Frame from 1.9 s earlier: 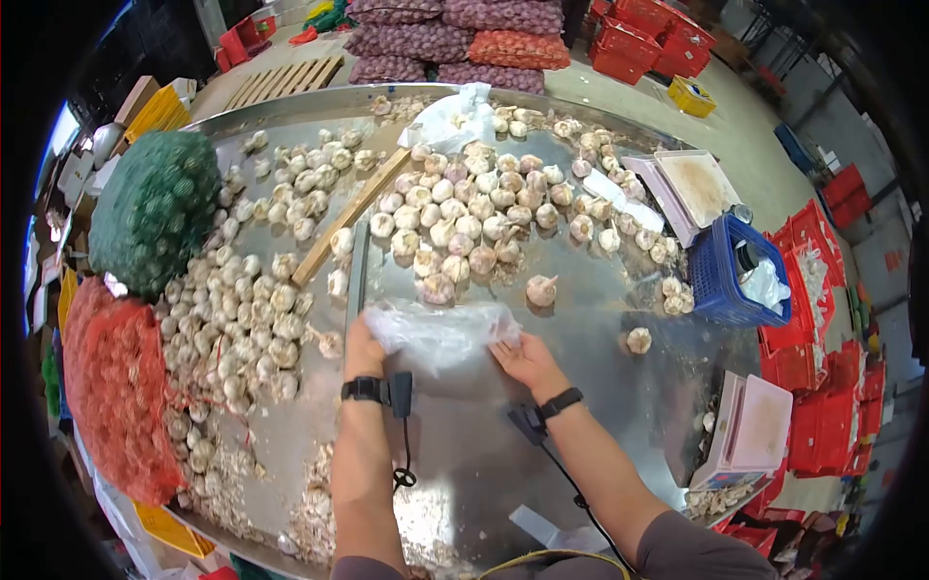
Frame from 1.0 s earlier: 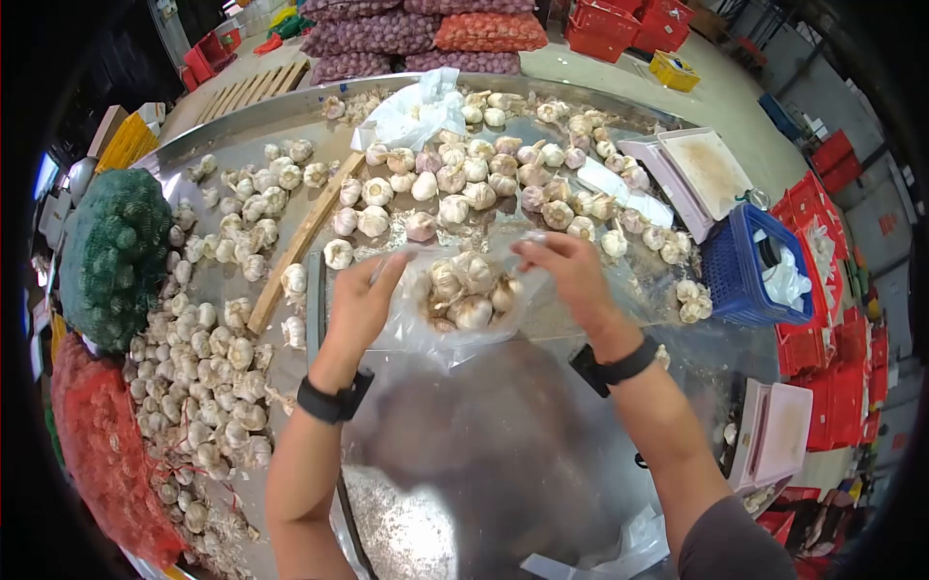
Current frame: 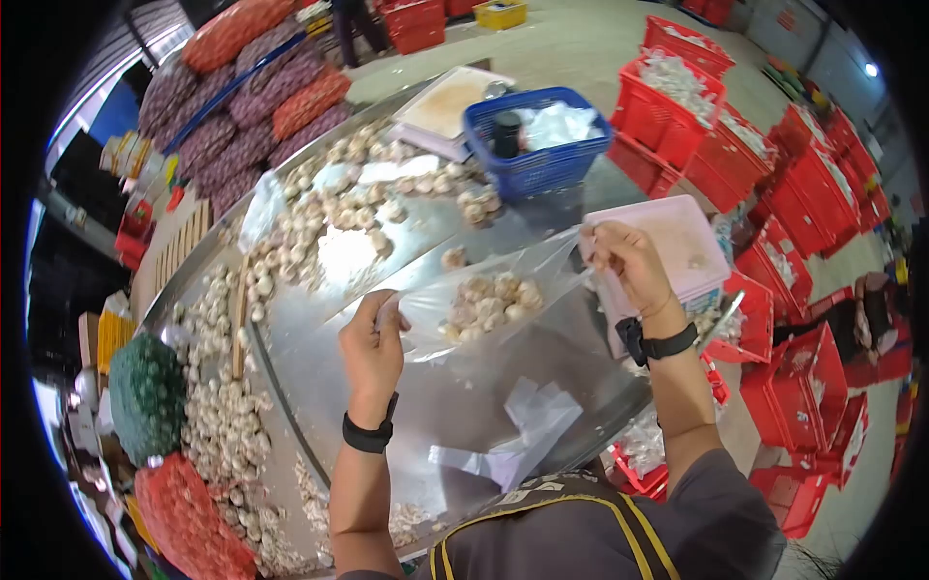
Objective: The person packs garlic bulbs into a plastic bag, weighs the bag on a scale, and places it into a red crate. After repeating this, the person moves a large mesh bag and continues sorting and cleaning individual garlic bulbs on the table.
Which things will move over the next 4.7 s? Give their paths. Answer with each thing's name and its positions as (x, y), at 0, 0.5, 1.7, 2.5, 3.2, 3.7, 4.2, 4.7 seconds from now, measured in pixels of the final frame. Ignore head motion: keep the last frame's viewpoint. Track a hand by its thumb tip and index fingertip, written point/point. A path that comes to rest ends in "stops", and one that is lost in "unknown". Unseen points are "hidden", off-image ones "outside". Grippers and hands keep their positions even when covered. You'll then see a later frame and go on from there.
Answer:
clear plastic bag: (491, 302) (694, 249) (713, 250) (676, 256) (665, 249) (673, 246) (710, 248) (690, 248)
purplish garlic bulb: hidden hidden hidden hidden (470, 249) (436, 277) stops
left hand: (391, 306)/(397, 298) (630, 235)/(631, 228) (683, 256)/(700, 229) (660, 244)/(659, 236) (495, 252)/(482, 235) (497, 246)/(480, 234) (704, 241)/(721, 203) (579, 253)/(583, 233)
right hand: (599, 235)/(585, 246) (758, 249)/(750, 245) (748, 258)/(739, 256) (751, 260)/(742, 259) (739, 246)/(734, 247) (740, 255)/(735, 254) (741, 264)/(736, 260) (766, 211)/(745, 206)

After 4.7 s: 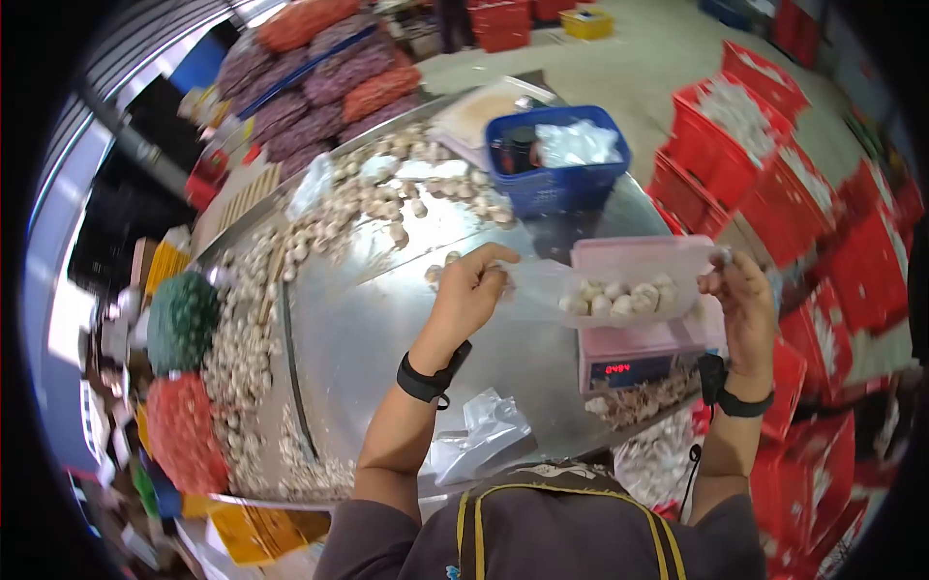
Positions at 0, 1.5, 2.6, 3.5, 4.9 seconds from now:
clear plastic bag: (617, 294) (447, 394) (471, 400) hidden hidden
left hand: (497, 278)/(511, 259) (417, 449)/(431, 446) (450, 412)/(456, 408) (444, 406)/(449, 410) (284, 295)/(269, 291)
right hand: (733, 267)/(710, 256) (505, 346)/(495, 342) (499, 403)/(505, 401) (481, 414)/(485, 390) (449, 256)/(471, 233)

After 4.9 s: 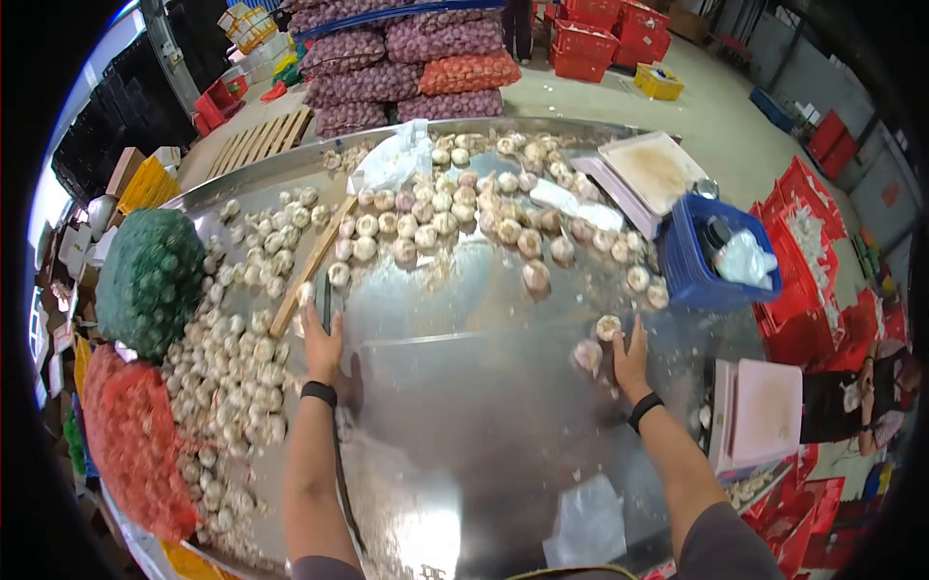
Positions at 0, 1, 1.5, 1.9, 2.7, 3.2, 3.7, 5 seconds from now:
crumpled pile of white plastic bags: (395, 157) (395, 157) (395, 157) (395, 157) (497, 244) (459, 212) (450, 219) (450, 219)
folded pack of plastic bags: (576, 204) (576, 204) (576, 204) (576, 204) (576, 204) (554, 214) (566, 230) (566, 230)
left hand: (338, 315)/(309, 300) (448, 246)/(439, 213) (363, 212)/(346, 204) (438, 187)/(425, 180) (474, 274)/(486, 237) (420, 223)/(426, 199) (437, 371)/(432, 340) (582, 577)/(586, 556)
right hand: (613, 336)/(639, 315) (488, 244)/(485, 212) (520, 177)/(534, 169) (442, 190)/(443, 168) (579, 190)/(588, 175) (532, 194)/(533, 178) (501, 372)/(486, 354) (607, 553)/(613, 550)

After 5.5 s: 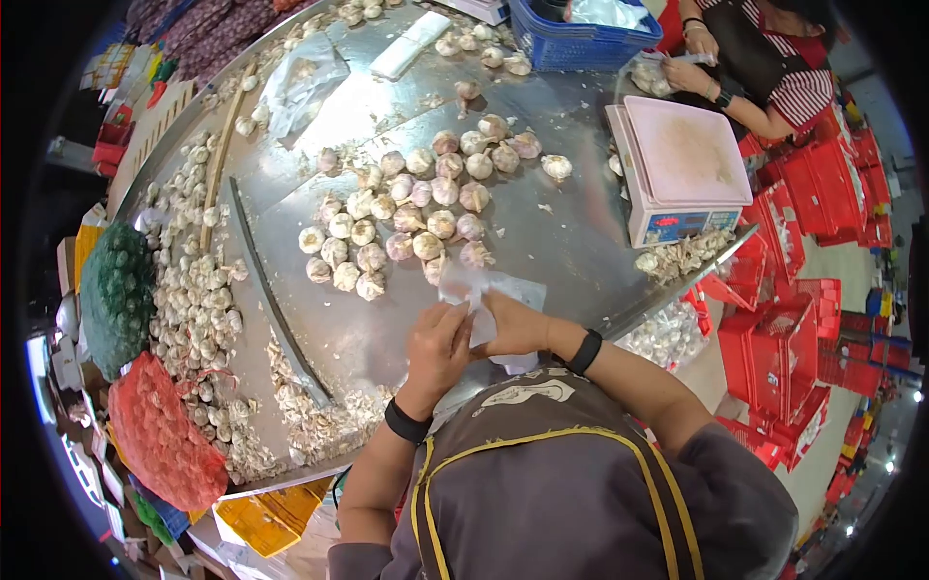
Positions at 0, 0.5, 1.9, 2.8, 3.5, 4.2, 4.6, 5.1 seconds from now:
clear plastic bag: (491, 307) (329, 296) (403, 300) (432, 330) (378, 353) (438, 215) (405, 202) (442, 249)
clear plastic bag: hidden (514, 319) (570, 287) stops
left hand: (466, 318)/(467, 308) (250, 346)/(259, 337) (332, 328)/(342, 322) (328, 346)/(333, 343) (315, 359)/(319, 352) (414, 174)/(411, 181) (333, 220)/(337, 213) (346, 263)/(355, 257)
right hand: (471, 335)/(462, 302) (559, 319)/(552, 311) (425, 321)/(414, 323) (503, 302)/(503, 293) (444, 311)/(428, 304) (446, 169)/(452, 173) (466, 160)/(465, 160) (547, 215)/(535, 223)

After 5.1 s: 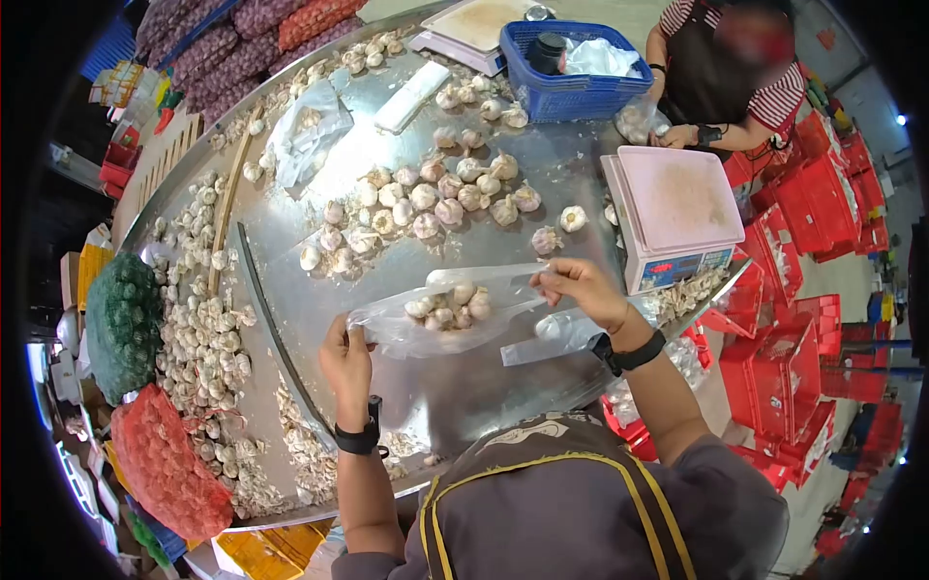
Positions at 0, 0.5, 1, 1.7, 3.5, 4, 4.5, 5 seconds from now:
clear plastic bag: (447, 309) (729, 195) (734, 208) (732, 202) (762, 221) (644, 349) (629, 372) (595, 358)
left hand: (357, 323)/(365, 317) (590, 168)/(597, 154) (669, 161)/(667, 151) (728, 243)/(740, 221) (666, 217)/(667, 202) (626, 306)/(652, 279) (633, 368)/(617, 321) (540, 356)/(533, 360)
right hand: (544, 278)/(534, 285) (800, 200)/(783, 196) (765, 217)/(761, 218) (758, 222)/(759, 218) (805, 177)/(787, 173) (629, 305)/(615, 299) (594, 360)/(599, 363) (606, 297)/(584, 299)

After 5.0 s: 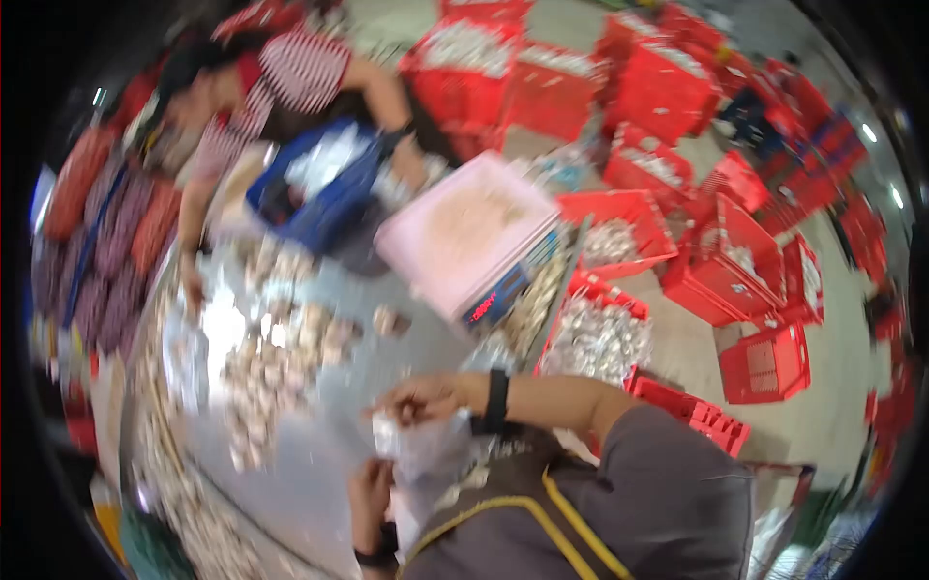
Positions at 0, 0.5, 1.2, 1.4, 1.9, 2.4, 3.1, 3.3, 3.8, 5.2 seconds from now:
clear plastic bag: (428, 447) (394, 430) (410, 432) (416, 447) (592, 341) hidden hidden hidden hidden hidden
clear plastic bag: (491, 355) (491, 355) (491, 355) (491, 355) (472, 386) (467, 386) (361, 396) (358, 406) (322, 435) (373, 434)
left hand: (389, 464)/(391, 468) (370, 467)/(379, 439) (426, 474)/(411, 483) (399, 444)/(404, 451) (446, 411)/(431, 399) (466, 426)/(444, 405) (369, 432)/(380, 426) (365, 438)/(373, 431) (315, 462)/(323, 456) (317, 457)/(319, 452)
right hand: (382, 407)/(369, 417) (392, 385)/(378, 387) (402, 378)/(395, 377) (422, 427)/(420, 421) (590, 367)/(589, 356) (470, 430)/(468, 421) (398, 419)/(392, 429) (390, 424)/(384, 434) (489, 442)/(499, 446) (441, 390)/(448, 389)

